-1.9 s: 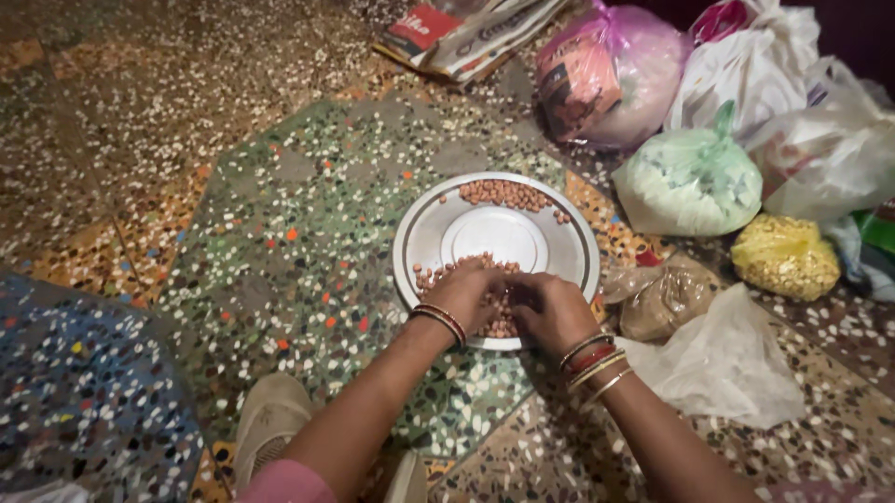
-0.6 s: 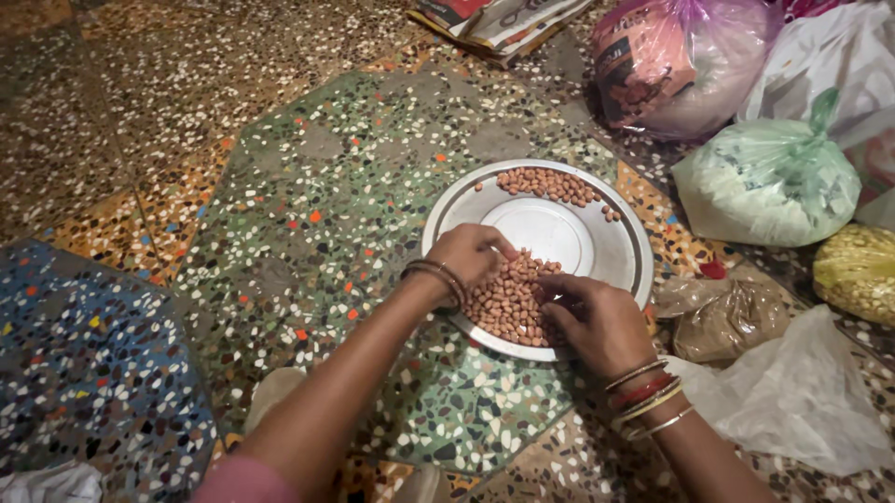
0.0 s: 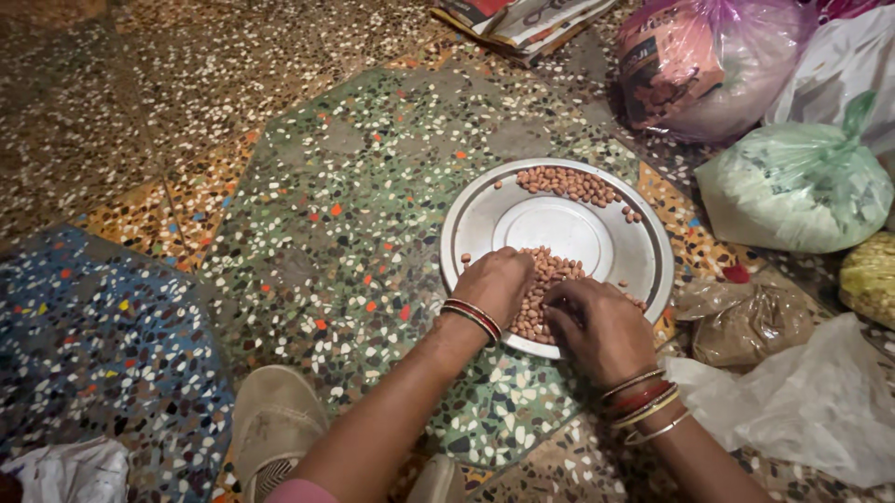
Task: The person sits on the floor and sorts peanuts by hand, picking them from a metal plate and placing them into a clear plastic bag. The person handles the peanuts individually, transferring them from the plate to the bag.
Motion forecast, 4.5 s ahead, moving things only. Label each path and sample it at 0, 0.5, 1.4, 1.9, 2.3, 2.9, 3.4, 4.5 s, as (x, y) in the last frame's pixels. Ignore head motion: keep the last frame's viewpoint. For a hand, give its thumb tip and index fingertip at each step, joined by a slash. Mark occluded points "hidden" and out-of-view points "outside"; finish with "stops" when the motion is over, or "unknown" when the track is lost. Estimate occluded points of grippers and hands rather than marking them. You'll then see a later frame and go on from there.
left hand: (522, 275)/(522, 275) (536, 278)/(535, 276) (569, 265)/(578, 266) (559, 258)/(572, 265) (521, 236)/(533, 246) (531, 280)/(535, 277) (515, 286)/(516, 285) (547, 271)/(545, 276)
right hand: (549, 314)/(553, 302) (571, 282)/(562, 275) (588, 265)/(574, 259) (582, 271)/(577, 274) (593, 262)/(589, 288) (583, 278)/(571, 269) (591, 266)/(578, 282) (570, 276)/(559, 278)

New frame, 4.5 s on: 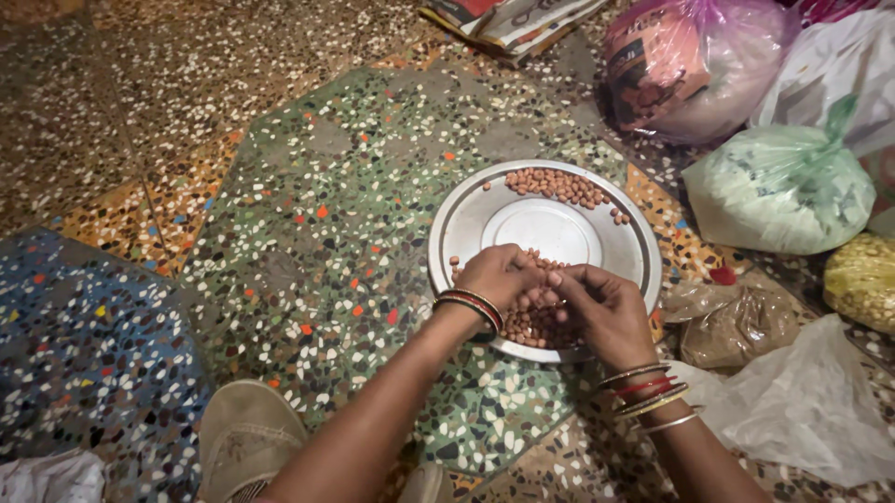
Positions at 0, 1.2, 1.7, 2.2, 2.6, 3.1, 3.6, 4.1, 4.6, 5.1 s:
round metal plate of peanuts: (545, 258) (545, 258) (545, 258) (546, 262) (546, 260) (527, 264) (639, 258) outside outside outside
left hand: (536, 272)/(534, 277) (553, 180)/(556, 180) (562, 175)/(571, 169) (478, 186)/(468, 155) (482, 201)/(466, 170) (432, 197)/(432, 177) (519, 136)/(500, 132) (814, 242)/(762, 218) outside/(862, 333) (821, 341)/(800, 321)
right hand: (559, 278)/(547, 279) (603, 254)/(603, 229) (597, 256)/(602, 231) (608, 267)/(634, 233) (625, 265)/(647, 241) (626, 258)/(622, 236) outside/(845, 255) outside outside outside

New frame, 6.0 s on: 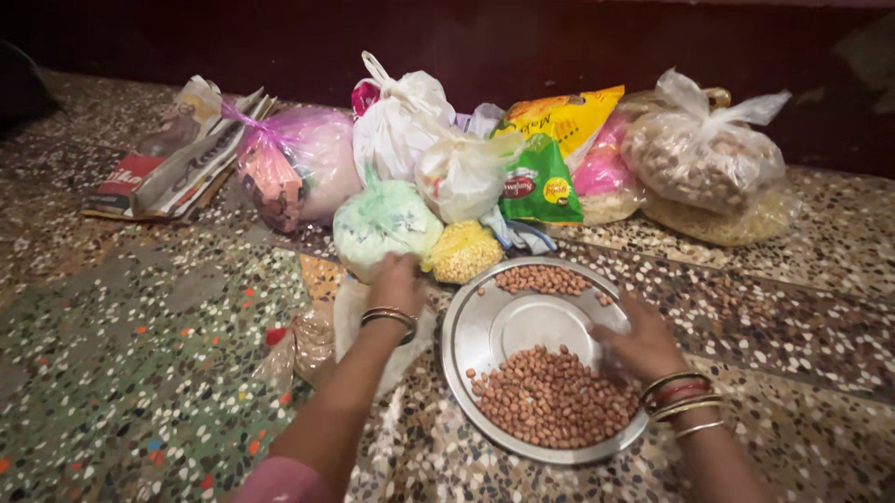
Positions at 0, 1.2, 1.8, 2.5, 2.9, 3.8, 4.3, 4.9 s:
small yellow bag of lentils: (463, 251) (340, 197) (309, 236) (289, 247) stops
small bag of brown powder: (310, 342) (310, 342) (310, 342) (293, 264) (305, 198) (317, 198) stops
empty clear plastic bag: (371, 328) (371, 328) (371, 328) (371, 328) (371, 328) (265, 274) (319, 284) (311, 311)
left hand: (423, 283)/(419, 259) (325, 190)/(318, 175) (315, 261)/(314, 249) (298, 247)/(287, 228) (328, 223)/(315, 185) (312, 263)/(299, 264) (295, 270)/(291, 272) (303, 302)/(308, 307)
right hand: (596, 332)/(612, 299) (340, 234)/(356, 169) (335, 299)/(339, 235) (295, 276)/(310, 220) (347, 259)/(358, 210) (317, 289)/(312, 270) (367, 264)/(350, 264) (353, 278)/(340, 280)

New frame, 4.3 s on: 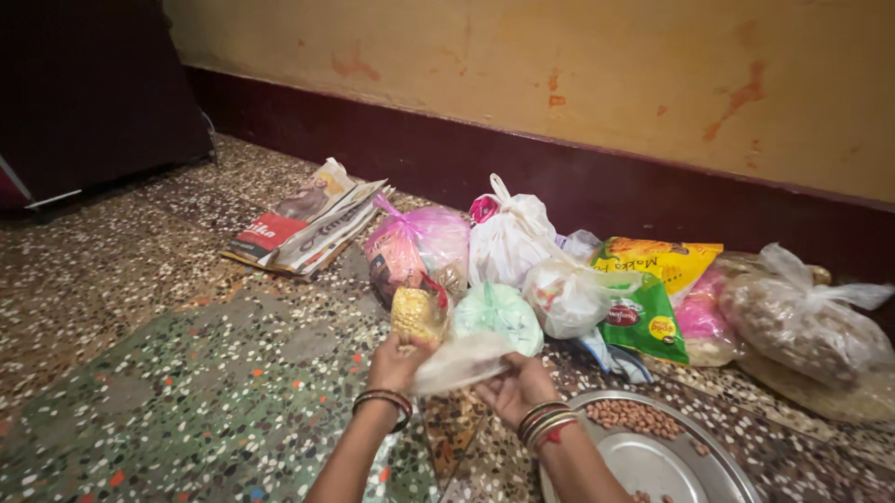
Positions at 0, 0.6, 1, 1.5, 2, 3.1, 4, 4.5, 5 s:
empty clear plastic bag: (463, 363) (446, 386) (439, 388) (441, 396) (525, 382) (885, 475) outside outside outside
left hand: (433, 343)/(424, 344) (430, 374)/(428, 379) (408, 351)/(424, 351) (411, 363)/(444, 374) (500, 357)/(503, 361) (839, 438)/(831, 429) (881, 474)/(871, 440) (849, 461)/(847, 429) (864, 381)/(847, 335)
right hand: (505, 354)/(487, 350) (488, 364)/(471, 362) (463, 373)/(445, 378) (465, 364)/(451, 358) (565, 345)/(531, 342) outside/(888, 441) outside outside outside

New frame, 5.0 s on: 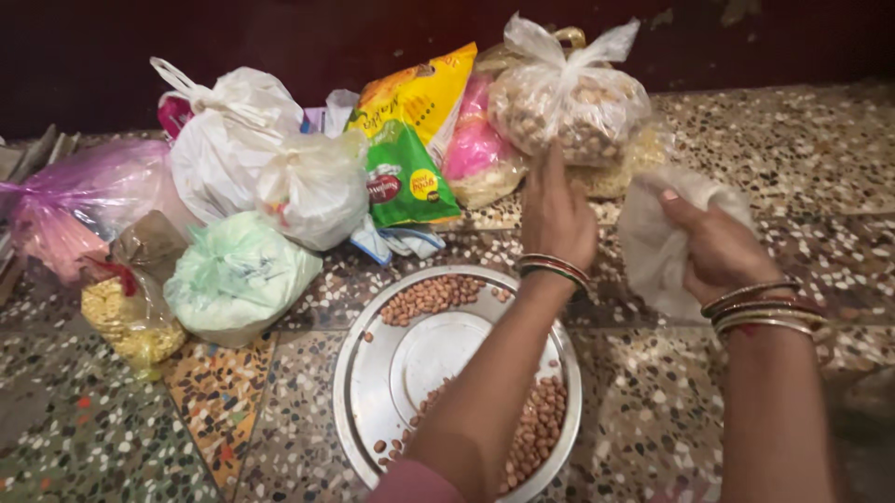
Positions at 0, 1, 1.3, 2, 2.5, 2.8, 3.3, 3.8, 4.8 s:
empty clear plastic bag: (675, 240) (647, 210) (620, 239) (603, 279) (655, 255) (694, 220) (669, 230) (672, 235) (635, 270)
left hand: (579, 174)/(552, 128) (566, 163)/(558, 164) (590, 186)/(589, 159) (567, 196)/(562, 183) (561, 229)/(551, 159) (651, 271)/(620, 228) (637, 186)/(649, 185) (665, 180)/(647, 138) (626, 191)/(619, 189)
right hand: (663, 186)/(635, 175) (715, 169)/(706, 185) (695, 193)/(741, 161) (667, 205)/(663, 200) (735, 171)/(732, 178) (789, 146)/(730, 146) (725, 169)/(715, 157) (718, 179)/(712, 188) (671, 208)/(666, 200)

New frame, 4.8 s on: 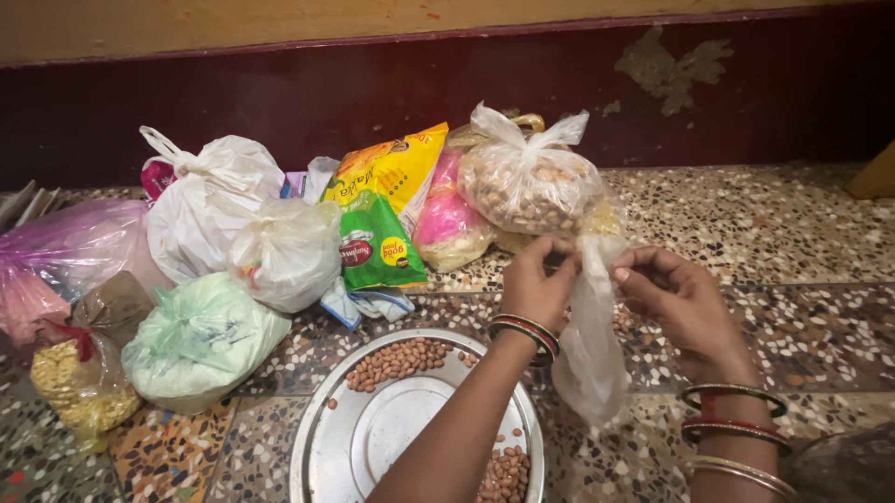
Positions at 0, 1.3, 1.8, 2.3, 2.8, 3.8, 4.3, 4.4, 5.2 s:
empty clear plastic bag: (592, 333) (616, 328) (585, 301) (625, 308) (673, 262) (632, 257) (652, 248) (660, 224) (618, 264)
left hand: (579, 260)/(574, 258) (611, 267)/(594, 264) (552, 214)/(539, 221) (564, 220)/(567, 212) (619, 267)/(583, 244) (562, 266)/(567, 274) (576, 269)/(582, 264) (546, 267)/(554, 272) (500, 264)/(514, 269)
right hand: (618, 276)/(614, 268) (637, 262)/(644, 245) (677, 239)/(658, 254) (684, 246)/(694, 263) (743, 227)/(698, 219) (712, 233)/(717, 224) (690, 218)/(693, 208) (713, 217)/(717, 213) (696, 234)/(722, 215)

